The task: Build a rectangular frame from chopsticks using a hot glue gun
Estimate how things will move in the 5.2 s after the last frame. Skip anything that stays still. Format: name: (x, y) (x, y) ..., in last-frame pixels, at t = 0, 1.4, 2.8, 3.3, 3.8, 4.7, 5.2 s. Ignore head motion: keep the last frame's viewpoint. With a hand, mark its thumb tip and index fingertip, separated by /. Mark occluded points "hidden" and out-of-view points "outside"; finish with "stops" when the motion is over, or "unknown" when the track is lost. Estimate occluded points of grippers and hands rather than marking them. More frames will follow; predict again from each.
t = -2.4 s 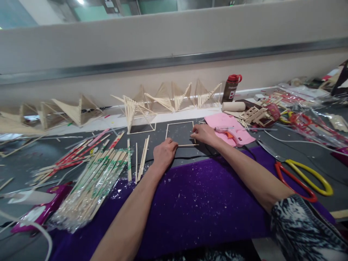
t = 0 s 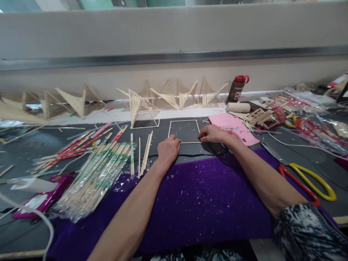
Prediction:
left hand: (181, 143)/(179, 144) (166, 143)/(168, 139) (168, 143)/(170, 142) stops

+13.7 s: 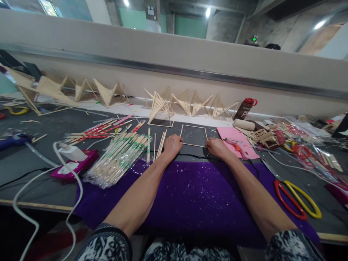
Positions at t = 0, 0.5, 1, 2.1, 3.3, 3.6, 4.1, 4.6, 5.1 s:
right hand: (210, 146)/(208, 148) (211, 146)/(209, 147) (211, 147)/(209, 147) (211, 147)/(209, 147) (211, 146)/(210, 146) (212, 146)/(210, 146) (216, 141)/(213, 141) (216, 145)/(214, 146) (214, 146)/(213, 147)

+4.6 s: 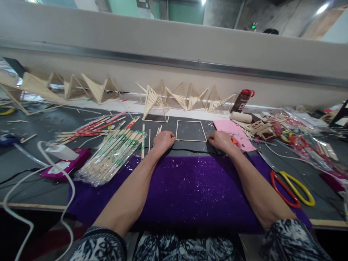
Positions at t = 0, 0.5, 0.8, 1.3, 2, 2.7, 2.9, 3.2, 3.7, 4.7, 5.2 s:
left hand: (174, 139)/(174, 139) (174, 139)/(175, 141) (174, 139)/(175, 142) (174, 138)/(177, 139) (179, 141)/(178, 142) (182, 140)/(184, 137) (184, 141)/(186, 140) (187, 144)/(189, 143) (186, 152)/(189, 152) (191, 152)/(191, 154) (189, 151)/(194, 151)
right hand: (212, 139)/(210, 140) (210, 140)/(209, 141) (211, 139)/(209, 141) (210, 139)/(209, 141) (209, 135)/(208, 137) (207, 149)/(204, 148) (205, 149)/(202, 149) (206, 148)/(202, 147) (206, 153)/(203, 153) (197, 152)/(195, 152) (200, 151)/(194, 152)

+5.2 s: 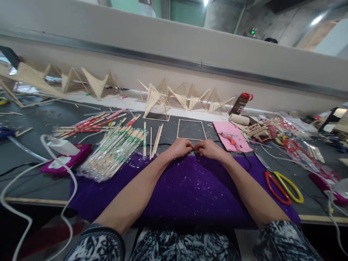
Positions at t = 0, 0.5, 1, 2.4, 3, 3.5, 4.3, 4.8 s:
left hand: (190, 150)/(194, 150) (190, 143)/(192, 145) (192, 141)/(191, 146) (180, 133)/(185, 131) (177, 130)/(180, 129) (178, 126)/(178, 131) (177, 135)/(180, 133) (177, 138)/(179, 135)
right hand: (200, 150)/(194, 151) (193, 151)/(194, 150) (194, 150)/(193, 150) (221, 119)/(218, 120) (219, 115)/(216, 114) (210, 124)/(208, 125) (206, 140)/(206, 141) (209, 142)/(207, 142)

